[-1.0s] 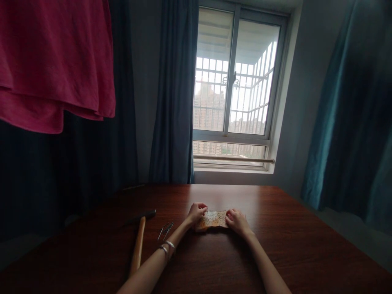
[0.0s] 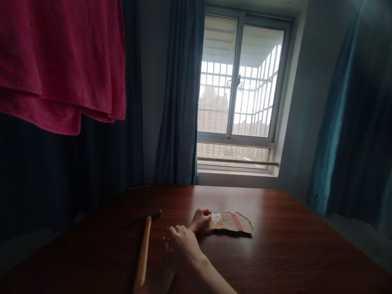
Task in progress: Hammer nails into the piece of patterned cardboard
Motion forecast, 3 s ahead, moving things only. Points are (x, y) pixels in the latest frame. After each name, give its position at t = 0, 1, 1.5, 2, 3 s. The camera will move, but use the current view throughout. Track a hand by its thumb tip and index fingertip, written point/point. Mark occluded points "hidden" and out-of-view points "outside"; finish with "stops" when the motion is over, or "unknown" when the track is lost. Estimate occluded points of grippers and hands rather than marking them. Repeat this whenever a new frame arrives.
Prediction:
wooden-handled hammer: (145, 241) (149, 236) (160, 217) (215, 201) (228, 207)
right hand: (167, 248)/(168, 238) (141, 258)/(155, 237) (156, 225)/(161, 226) (214, 209)/(214, 207) (232, 212)/(231, 213)

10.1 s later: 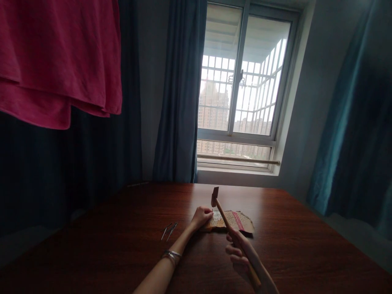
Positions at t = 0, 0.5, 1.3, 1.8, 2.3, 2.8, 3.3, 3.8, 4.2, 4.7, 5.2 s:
wooden-handled hammer: (228, 225) (228, 226) (228, 225) (227, 226) (227, 226) (243, 222) (275, 231) (274, 233) (273, 234) (276, 240) (276, 240)
left hand: (213, 213)/(214, 215) (213, 213)/(214, 215) (213, 213)/(214, 216) (213, 213)/(214, 217) (213, 213)/(214, 216) (211, 213)/(214, 214) (203, 210)/(209, 209) (202, 211)/(208, 211) (202, 211)/(207, 210) (201, 211)/(206, 210) (202, 208)/(207, 208)

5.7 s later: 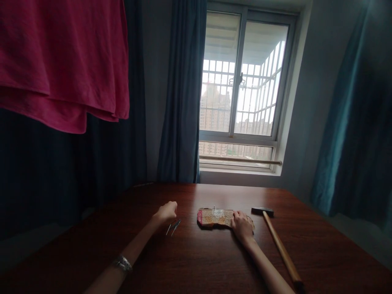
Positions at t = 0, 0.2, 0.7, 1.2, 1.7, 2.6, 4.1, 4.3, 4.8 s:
small metal nail: (168, 229) (168, 229) (169, 227) (174, 221) (182, 212) (223, 213) (225, 210) (221, 209) (218, 210)
left hand: (173, 218)/(175, 216) (166, 224)/(169, 220) (167, 223)/(171, 220) (171, 222)/(173, 220) (182, 211)/(181, 211) (224, 212)/(223, 214) (217, 219)/(217, 212) stops
right hand: (234, 217)/(234, 215) (234, 218)/(234, 216) (234, 218)/(234, 215) (234, 218)/(234, 216) (234, 218)/(234, 216) (225, 213)/(223, 213) (226, 210)/(224, 209) (222, 208)/(220, 207) (220, 208)/(217, 208)

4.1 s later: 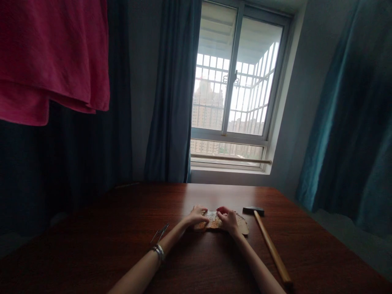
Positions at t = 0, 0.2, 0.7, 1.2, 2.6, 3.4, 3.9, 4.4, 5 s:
wooden-handled hammer: (267, 238) (267, 238) (267, 238) (267, 238) (267, 238) (266, 235) (260, 224) (227, 222) (223, 223)
small metal nail: (217, 212) (213, 211) (210, 212) stops
left hand: (209, 221)/(209, 214) (209, 222)/(209, 212) (209, 222)/(209, 213) (207, 219)/(208, 208) (209, 212)/(209, 212) stops
right hand: (218, 212)/(216, 211) (214, 210)/(212, 209) (212, 210)/(209, 210) (211, 213)/(208, 213) (213, 213)/(210, 212) (271, 250)/(275, 256) (266, 241)/(264, 240) (236, 239)/(231, 234) (231, 240)/(226, 236)

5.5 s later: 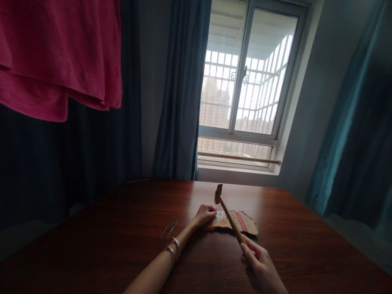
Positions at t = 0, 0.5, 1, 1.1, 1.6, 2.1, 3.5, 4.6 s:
wooden-handled hammer: (232, 221) (231, 225) (235, 222) (235, 222) (232, 225) (231, 221) (239, 223) (274, 236)
right hand: (242, 244)/(235, 237) (241, 242)/(234, 237) (244, 240)/(239, 233) (245, 240)/(239, 233) (241, 241)/(234, 235) (242, 241)/(235, 234) (250, 240)/(245, 233) (285, 255)/(285, 251)

